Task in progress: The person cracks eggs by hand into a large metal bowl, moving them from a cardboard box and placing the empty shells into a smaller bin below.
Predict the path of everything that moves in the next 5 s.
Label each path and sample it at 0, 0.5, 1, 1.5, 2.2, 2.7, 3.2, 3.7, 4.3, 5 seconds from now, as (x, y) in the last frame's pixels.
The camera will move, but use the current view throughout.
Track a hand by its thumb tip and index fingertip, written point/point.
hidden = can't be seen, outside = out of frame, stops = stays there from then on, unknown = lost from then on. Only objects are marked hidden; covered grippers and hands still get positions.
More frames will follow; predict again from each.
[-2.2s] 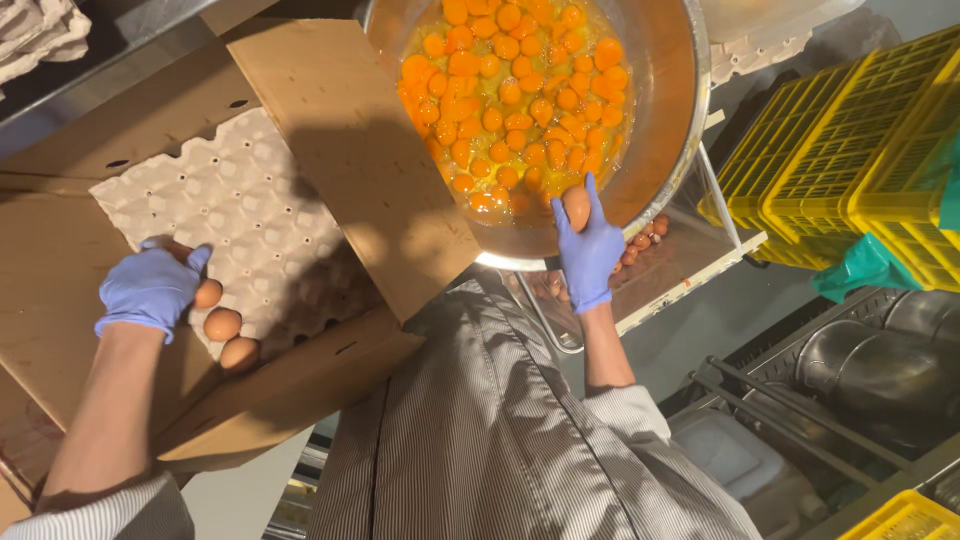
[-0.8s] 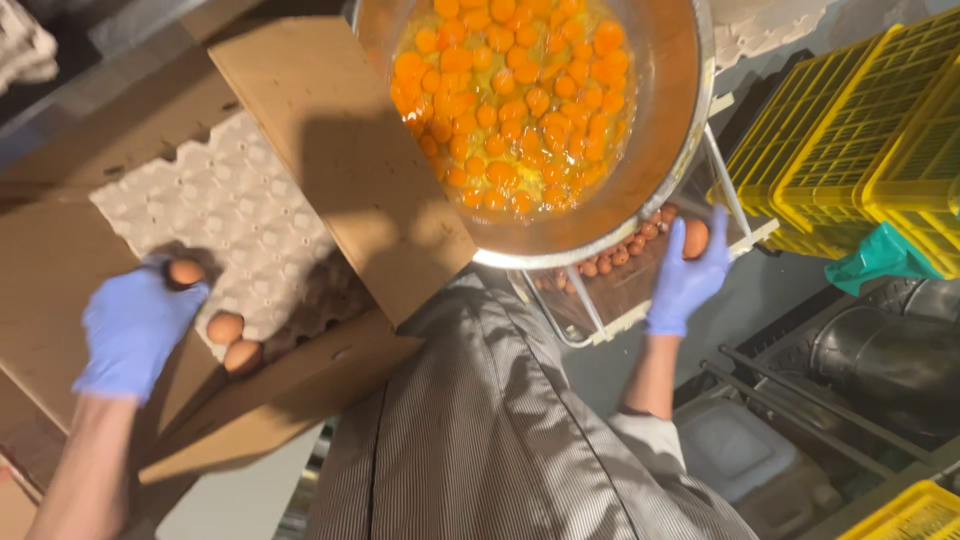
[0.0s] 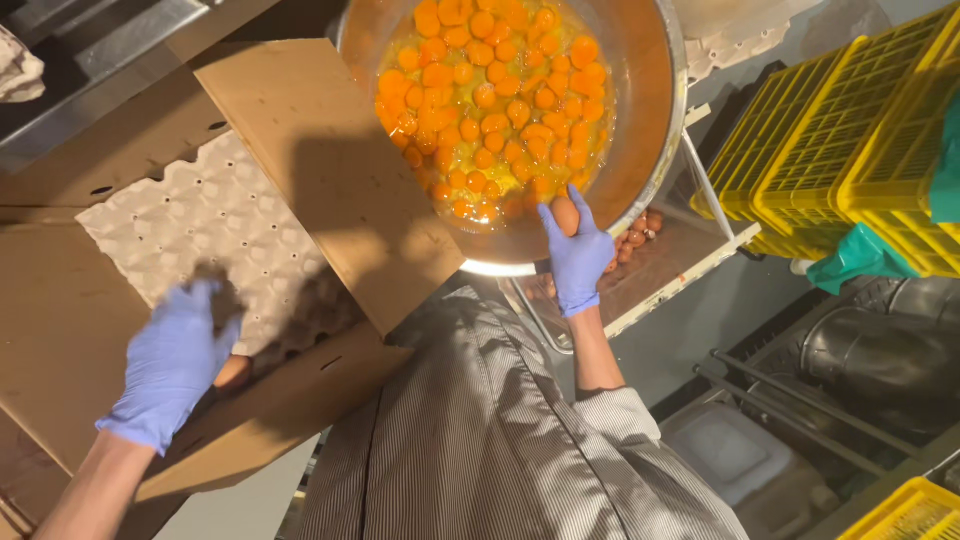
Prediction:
empty pulp egg tray: (218, 252) (218, 252) (218, 252) (218, 252) (218, 252) (218, 252) (237, 246) (172, 264) (162, 474) outside
brown egg: (564, 216) (669, 242) hidden hidden hidden hidden hidden hidden hidden hidden
brown egg: (217, 343) (219, 343) (417, 271) (576, 223) hidden hidden hidden hidden hidden hidden
brown egg: (231, 370) (231, 370) (235, 364) (240, 357) (355, 287) (570, 219) (677, 237) hidden hidden hidden
left hand: (236, 318)/(216, 291) (227, 360)/(226, 347) (409, 305)/(387, 214) (242, 357)/(234, 336) (363, 317)/(335, 234) (274, 292)/(244, 235) (327, 308)/(347, 255) (241, 327)/(233, 264) outside/(201, 503) (332, 410)/(293, 420)
right hand: (543, 206)/(576, 186) (645, 229)/(673, 214) (444, 299)/(464, 245) (556, 222)/(577, 207) (551, 260)/(635, 215) (548, 218)/(570, 200) (655, 219)/(698, 200) (707, 203)/(762, 199) (357, 282)/(299, 209) outside

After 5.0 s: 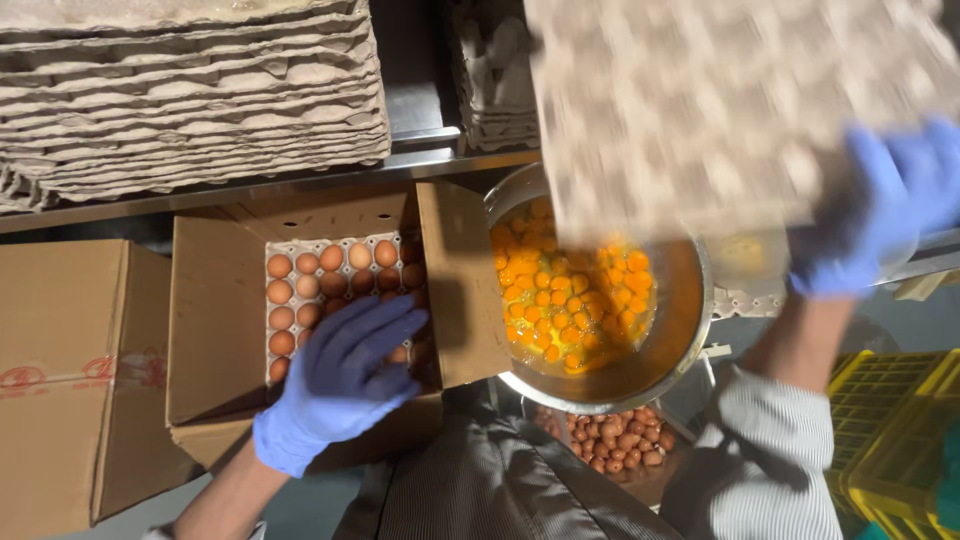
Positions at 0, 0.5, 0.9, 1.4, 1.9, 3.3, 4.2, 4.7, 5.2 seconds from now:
empty pulp egg tray: (735, 105) (607, 52) (588, 78) (552, 109) (552, 109) hidden hidden hidden hidden
brown egg: (411, 251) (411, 251) (408, 246) (405, 242) (403, 237) (688, 427) hidden hidden hidden
brown egg: (413, 274) (413, 274) (413, 274) hidden hidden (395, 263) (594, 364) hidden hidden
brown egg: hidden (415, 301) (415, 301) (415, 301) (415, 301) hidden hidden (519, 323) (586, 362)
left hand: (423, 384)/(407, 369) (323, 304)/(340, 279) (408, 261)/(414, 253) (413, 255)/(420, 243) (412, 252)/(417, 236) (387, 279)/(387, 245) (419, 308)/(415, 297) (505, 349)/(506, 298) (426, 327)/(430, 320)
right hand: (806, 186)/(849, 145) (713, 85)/(692, 33) (677, 119)/(692, 55) (636, 309)/(649, 281) (613, 358)/(625, 334) (669, 398)/(717, 406) (580, 350)/(609, 337) (539, 390)/(614, 361) (574, 354)/(596, 351)

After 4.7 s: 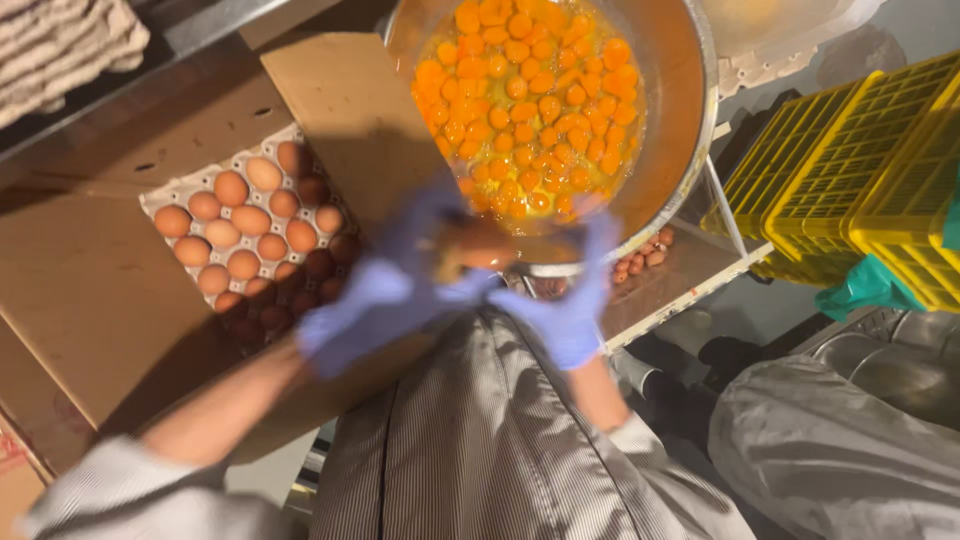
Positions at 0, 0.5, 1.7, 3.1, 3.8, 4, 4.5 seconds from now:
brown egg: (480, 245) (576, 225) hidden hidden hidden hidden hidden
brown egg: hidden hidden hidden (583, 249) (701, 262) hidden hidden
brown egg: (294, 158) (294, 158) (294, 158) (294, 151) (252, 171) (461, 239) (580, 240)
left hand: (473, 270)/(454, 204) (379, 240)/(381, 230) (500, 279)/(504, 188) (304, 182)/(286, 156) (278, 192)/(260, 146) (456, 278)/(447, 199) (310, 183)/(300, 157)
right hand: (529, 285)/(611, 225) (561, 217)/(585, 205) (536, 259)/(564, 234) (567, 237)/(587, 226) (674, 238)/(729, 220) (565, 268)/(650, 225) (567, 248)/(587, 232)

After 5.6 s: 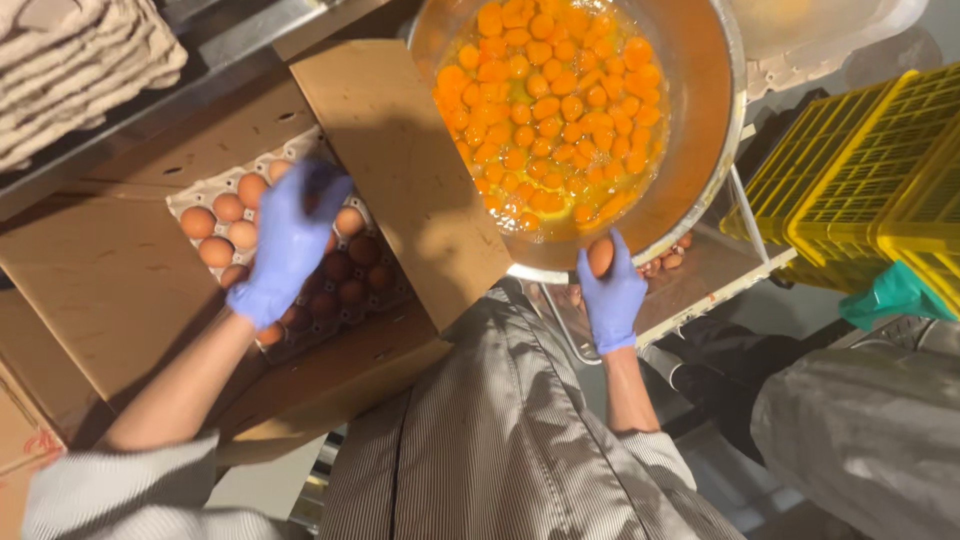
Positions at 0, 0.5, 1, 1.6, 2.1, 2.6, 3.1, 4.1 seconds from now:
brown egg: (600, 256) (638, 225) hidden hidden hidden hidden hidden hidden
brown egg: (350, 222) (351, 220) (550, 271) (616, 211) hidden hidden hidden hidden
brown egg: (365, 251) (365, 251) (365, 251) (430, 269) (511, 292) (609, 226) hidden hidden
brown egg: (379, 278) (379, 278) (379, 278) (379, 278) (379, 278) (395, 271) (417, 262) (658, 225)
left hand: (347, 189)/(338, 180) (337, 222)/(343, 205) (541, 286)/(551, 208) (355, 258)/(363, 252) (498, 315)/(502, 224) (384, 286)/(384, 279) (430, 290)/(410, 216) (287, 188)/(268, 156)
right hand: (584, 250)/(614, 230) (617, 220)/(660, 194) (530, 276)/(573, 229) (604, 205)/(626, 185) (508, 301)/(555, 256) (589, 217)/(619, 194) (572, 281)/(668, 235) (644, 213)/(684, 188)

